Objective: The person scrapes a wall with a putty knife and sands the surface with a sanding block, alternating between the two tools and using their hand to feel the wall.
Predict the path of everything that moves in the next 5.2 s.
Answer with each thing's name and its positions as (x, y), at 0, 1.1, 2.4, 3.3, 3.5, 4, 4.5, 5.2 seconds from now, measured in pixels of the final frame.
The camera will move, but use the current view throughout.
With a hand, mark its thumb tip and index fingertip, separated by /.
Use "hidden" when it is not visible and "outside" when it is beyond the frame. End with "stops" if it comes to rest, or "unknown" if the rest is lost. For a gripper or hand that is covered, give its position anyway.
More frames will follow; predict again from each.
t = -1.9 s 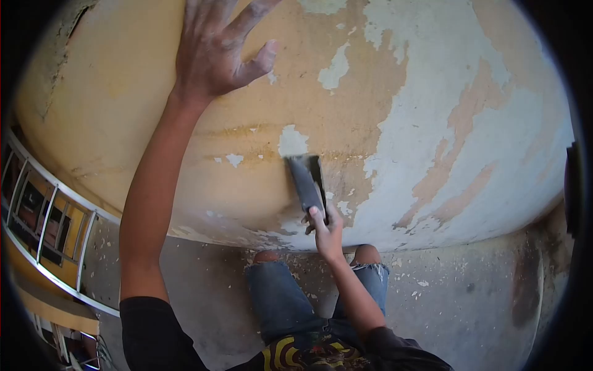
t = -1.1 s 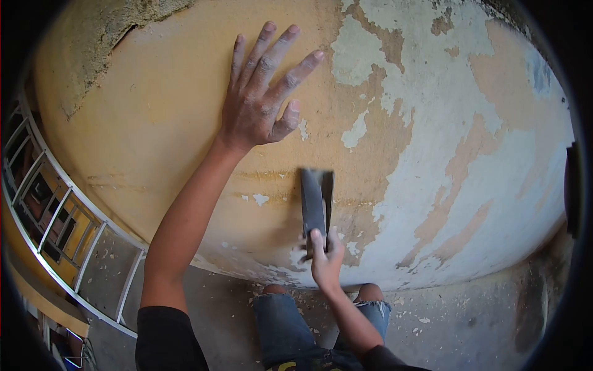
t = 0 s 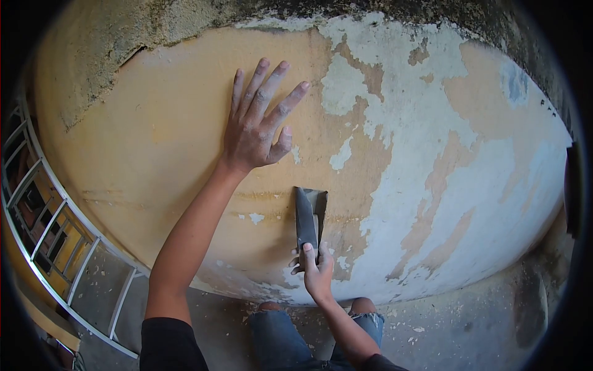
dark folded sandpaper sheet: (309, 219) (347, 118) (328, 309) (414, 198) (407, 228) (344, 326) (328, 337) (329, 338)
metal putty knife: (317, 234) (359, 135) hidden (427, 216) (419, 239) (456, 129) (450, 68) (441, 77)
left hand: (290, 124)/(308, 87) (290, 124)/(303, 89) (333, 321)/(356, 305) (411, 90)/(421, 61) (414, 228)/(407, 184) (339, 321)/(336, 317) (322, 337)/(320, 335) (326, 336)/(323, 332)
right hand: (308, 239)/(303, 240) (348, 157)/(336, 175) (344, 321)/(336, 318) (426, 227)/(414, 239) (420, 250)/(417, 250) (468, 127)/(465, 155) (455, 65)/(457, 71) (447, 86)/(452, 75)

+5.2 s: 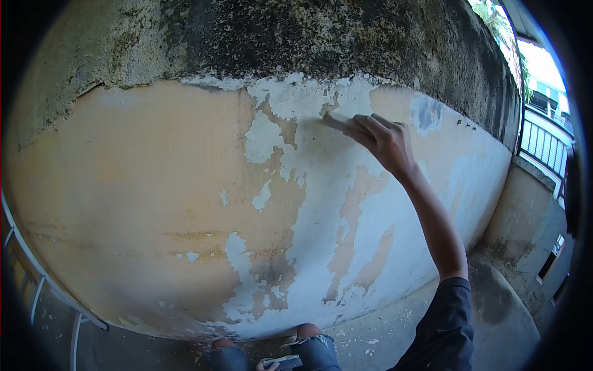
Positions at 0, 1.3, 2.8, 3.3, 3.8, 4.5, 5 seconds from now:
metal putty knife: (347, 124) (348, 120) hidden hidden (364, 103) (351, 104) (323, 117)
right hand: (352, 131)/(357, 121) (357, 118)/(369, 118) unknown

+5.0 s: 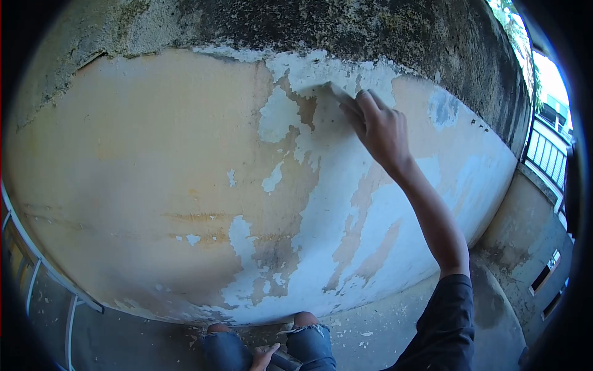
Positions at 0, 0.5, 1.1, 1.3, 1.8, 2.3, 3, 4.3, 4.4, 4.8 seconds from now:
dark folded sandpaper sheet: (284, 362) (285, 361) (284, 361) (284, 363) (268, 349) (268, 353) hidden (272, 333) (270, 334) (259, 337)
metal putty knife: (345, 99) (315, 173) (290, 171) (290, 172) (289, 340) (296, 349) (290, 347) hidden hidden hidden
left hand: (276, 344)/(273, 351) (281, 344)/(277, 351) (279, 345)/(278, 351) (279, 345)/(277, 352) (255, 339)/(260, 339) (265, 345)/(259, 341) (259, 347)/(268, 347) (272, 338)/(256, 331) (273, 341)/(262, 333) (271, 335)/(265, 328)
right hand: (345, 107)/(357, 104) (319, 179)/(332, 172) (299, 179)/(309, 173) (296, 182)/(299, 172) (290, 343)/(293, 336) (295, 352)/(295, 345) (292, 353)/(294, 346) (288, 345)/(287, 339) (288, 344)/(288, 339) (284, 345)/(276, 348)

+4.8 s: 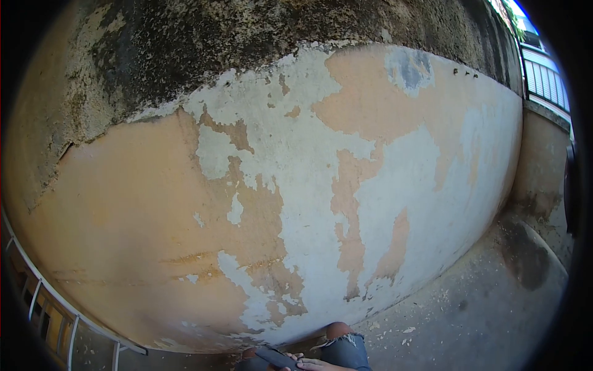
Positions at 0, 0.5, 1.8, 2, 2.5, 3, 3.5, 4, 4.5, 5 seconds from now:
dark folded sandpaper sheet: (276, 358) (281, 370) (327, 294) (333, 235) (326, 216) (317, 158) (312, 140) (316, 150) (318, 102) (306, 135)
metal putty knife: hidden hidden (341, 302) (345, 242) (339, 208) (331, 166) hidden hidden hidden (322, 142)
left hand: (289, 355)/(285, 348) (288, 364)/(281, 355) outside/(213, 365) outside (222, 161)/(231, 135) (255, 103)/(268, 63) (252, 103)/(264, 65) (248, 100)/(258, 62) (248, 102)/(257, 65) (248, 99)/(250, 62)
right hand: (299, 364)/(293, 368) (302, 370)/outside (337, 312)/(331, 316) (344, 256)/(334, 264) (334, 229)/(323, 242) (335, 179)/(324, 200) (329, 163)/(314, 183) (333, 166)/(320, 188) (339, 123)/(325, 145) (321, 157)/(308, 175)

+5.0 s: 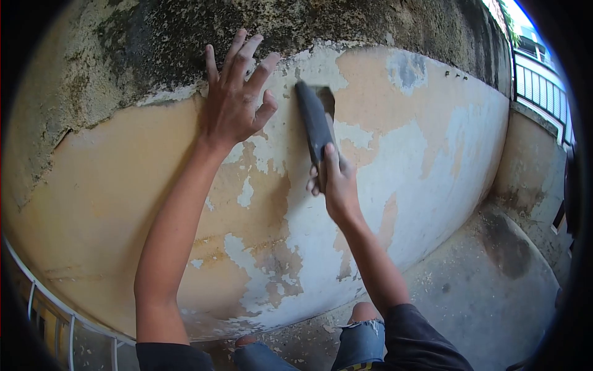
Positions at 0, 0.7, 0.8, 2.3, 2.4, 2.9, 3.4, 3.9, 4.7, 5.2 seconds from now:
dark folded sandpaper sheet: (317, 125) (299, 137) (298, 170) (293, 167) (296, 176) (300, 255) (293, 317) (298, 295) (300, 178) (289, 139)
metal putty knife: (331, 132) (315, 144) (312, 174) (309, 173) (313, 182) (315, 258) hidden hidden hidden (302, 160)
left hand: (272, 90)/(275, 55) (272, 91)/(278, 56) (272, 92)/(277, 56) (275, 94)/(278, 55) (275, 92)/(279, 54) (275, 136)/(282, 95) (292, 314)/(292, 307) (309, 296)/(303, 281) (251, 87)/(243, 45) (248, 89)/(241, 48)
right hand: (331, 145)/(317, 161) (313, 164)/(302, 184) (310, 188)/(299, 207) (310, 187)/(299, 199) (313, 195)/(305, 211) (315, 271)/(307, 278) (308, 332)/(313, 309) (306, 321)/(313, 293) (301, 202)/(309, 198) (291, 170)/(301, 168)

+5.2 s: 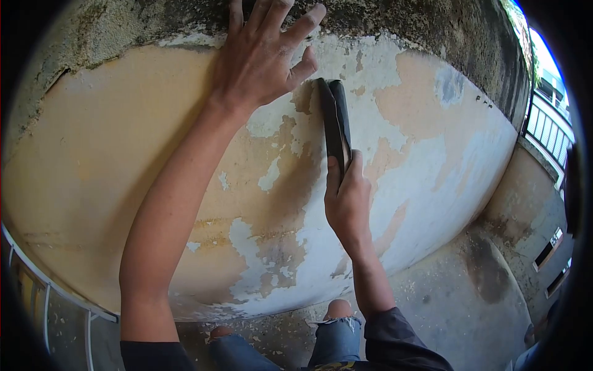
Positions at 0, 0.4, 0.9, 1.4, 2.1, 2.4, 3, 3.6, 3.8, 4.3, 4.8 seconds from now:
dark folded sandpaper sheet: (335, 125) (325, 131) (321, 176) (331, 133) (330, 150) (334, 172) (327, 168) (330, 95) (324, 146) (326, 94) (318, 137)
metal putty knife: (346, 151) (336, 159) (330, 201) (341, 161) (339, 176) (344, 193) (338, 192) (342, 122) (334, 168) (337, 122) (327, 164)
left hand: (311, 56)/(318, 8) (308, 53)/(317, 6) (299, 45)/(316, 5) (301, 47)/(318, 6) (300, 45)/(312, 6) outside outside outside outside/(185, 361) outside outside/(156, 366)
right hand: (332, 160)/(341, 160) (322, 167)/(331, 169) (317, 202)/(325, 201) (326, 170)/(334, 170) (329, 185)/(336, 182) (336, 201)/(343, 197) (329, 192)/(337, 191) (331, 135)/(340, 137) (324, 180)/(333, 177) (326, 136)/(336, 139) (316, 176)/(327, 174)

